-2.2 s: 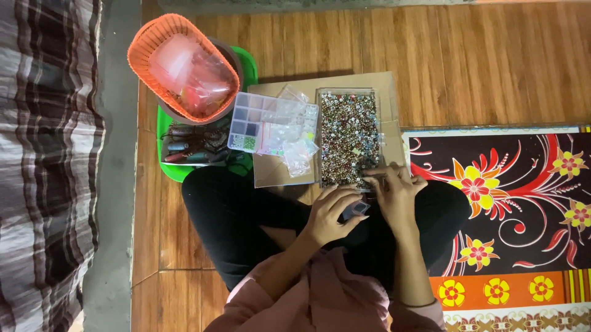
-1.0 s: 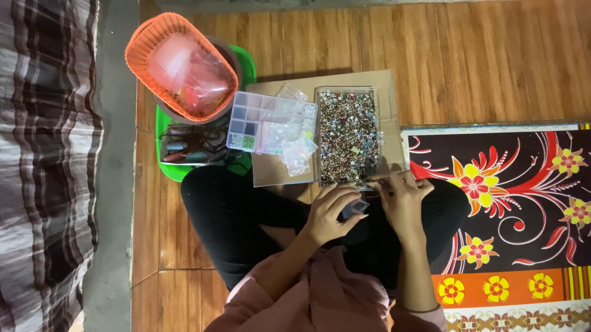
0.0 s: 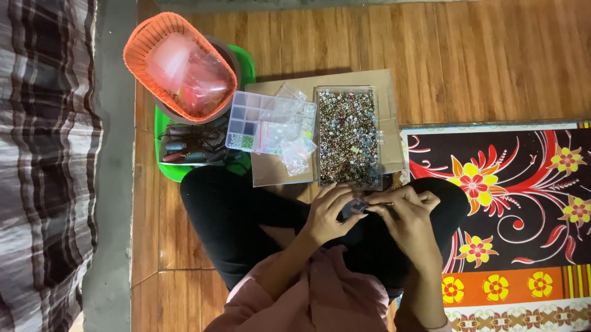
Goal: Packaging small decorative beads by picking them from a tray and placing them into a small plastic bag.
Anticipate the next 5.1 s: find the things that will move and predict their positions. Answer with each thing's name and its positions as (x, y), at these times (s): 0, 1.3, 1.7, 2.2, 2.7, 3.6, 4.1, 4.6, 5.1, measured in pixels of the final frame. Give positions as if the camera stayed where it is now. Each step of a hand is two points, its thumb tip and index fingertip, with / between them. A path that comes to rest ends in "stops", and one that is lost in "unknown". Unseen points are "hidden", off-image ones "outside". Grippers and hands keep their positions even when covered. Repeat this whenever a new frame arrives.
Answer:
small clear plastic container: (355, 207) (354, 207) (350, 205) (351, 214) (338, 209) (327, 203) (349, 202) (338, 199) (339, 199)
left hand: (365, 211)/(358, 193) (363, 211)/(359, 193) (360, 215)/(355, 190) (343, 216)/(369, 192) (346, 221)/(347, 212) (328, 205)/(338, 181) (359, 221)/(365, 191) (347, 219)/(352, 187) (347, 214)/(350, 188)
right hand: (368, 205)/(371, 204) (372, 192)/(380, 191) (391, 199)/(388, 198) (345, 219)/(340, 220) (343, 221)/(338, 213) (349, 208)/(334, 206) (377, 164)/(375, 163) (341, 155)/(344, 155) (360, 153)/(353, 144)

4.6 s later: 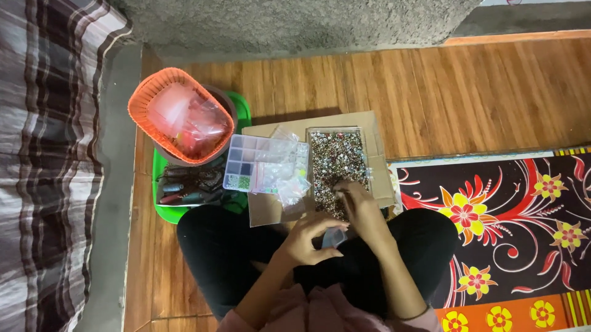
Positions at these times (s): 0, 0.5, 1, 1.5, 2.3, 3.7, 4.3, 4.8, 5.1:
small clear plastic container: (333, 238) (335, 238) (345, 240) (344, 243) (345, 246) (344, 237) stops
left hand: (343, 258)/(346, 225) (343, 253)/(346, 225) (358, 252)/(358, 226) (358, 255)/(357, 230) (356, 260)/(358, 231) (358, 248)/(354, 220) (357, 253)/(354, 225) stops
right hand: (335, 192)/(338, 191) (355, 187)/(347, 179) (359, 186)/(351, 179) (354, 183)/(352, 178) (366, 159)/(373, 160) (361, 214)/(364, 211) (356, 172)/(364, 168) (341, 154)/(346, 153) (344, 159)/(349, 156)

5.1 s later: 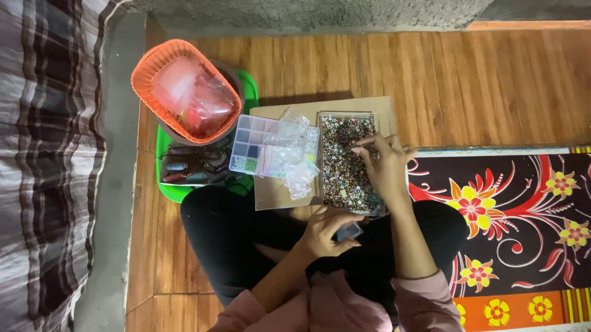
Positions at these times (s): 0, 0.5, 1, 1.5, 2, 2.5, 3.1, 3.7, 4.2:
right hand: (355, 149)/(361, 146) (350, 146)/(353, 144) (361, 218)/(364, 216) (385, 190)/(383, 185) (387, 192)/(385, 196) (355, 191)/(357, 192) (348, 184)/(347, 182) (357, 222)/(360, 221) (346, 177)/(345, 174)

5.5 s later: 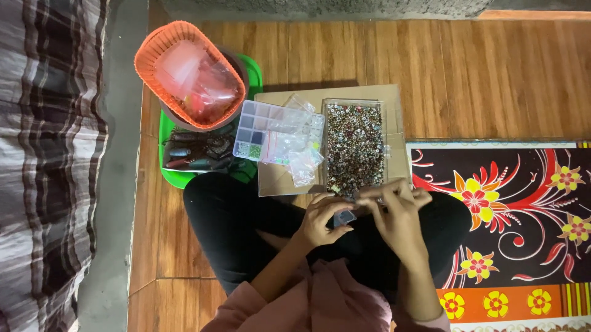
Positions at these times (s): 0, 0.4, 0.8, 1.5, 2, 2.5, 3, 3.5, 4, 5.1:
right hand: (357, 197)/(367, 200) (359, 175)/(362, 176) (355, 170)/(353, 165) (371, 212)/(371, 211) (364, 177)/(369, 177) (362, 175)/(366, 175) (364, 222)/(364, 219) (376, 180)/(386, 175) (378, 191)/(380, 192) (378, 193)/(387, 199)

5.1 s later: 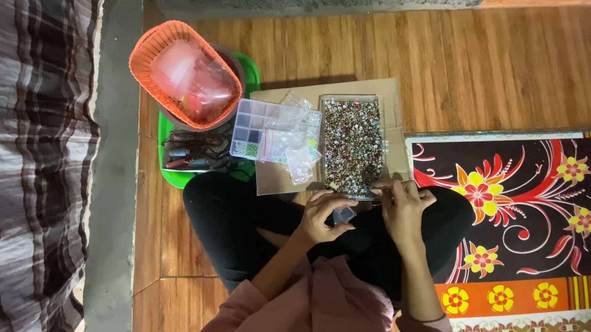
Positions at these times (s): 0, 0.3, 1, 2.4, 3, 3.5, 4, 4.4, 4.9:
small clear plastic container: (344, 215) (343, 215) (345, 215) (345, 215) (346, 215) (345, 215) (346, 215) (359, 216) (357, 214)
left hand: (357, 228)/(354, 201) (357, 227)/(352, 200) (359, 227)/(354, 200) (359, 227)/(355, 201) (357, 225)/(349, 204) (359, 228)/(355, 200) (360, 227)/(355, 201) (374, 225)/(367, 198) (370, 221)/(366, 198)
right hand: (374, 187)/(383, 193) (373, 202)/(375, 204) (379, 193)/(384, 195) (375, 189)/(382, 195) (368, 219)/(372, 214) (394, 184)/(395, 188) (384, 187)/(392, 184) (388, 197)/(388, 199) (388, 190)/(396, 191)

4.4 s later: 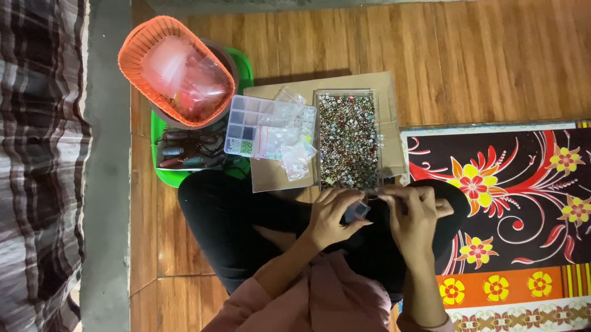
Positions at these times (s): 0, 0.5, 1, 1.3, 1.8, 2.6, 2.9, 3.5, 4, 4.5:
right hand: (385, 191)/(385, 193) (385, 185)/(393, 185) (380, 182)/(384, 183) (378, 183)/(384, 184) (382, 185)/(388, 189) (380, 182)/(389, 181) (381, 178)/(387, 179) (383, 179)/(389, 178) (383, 180)/(388, 178) (383, 189)/(384, 191)

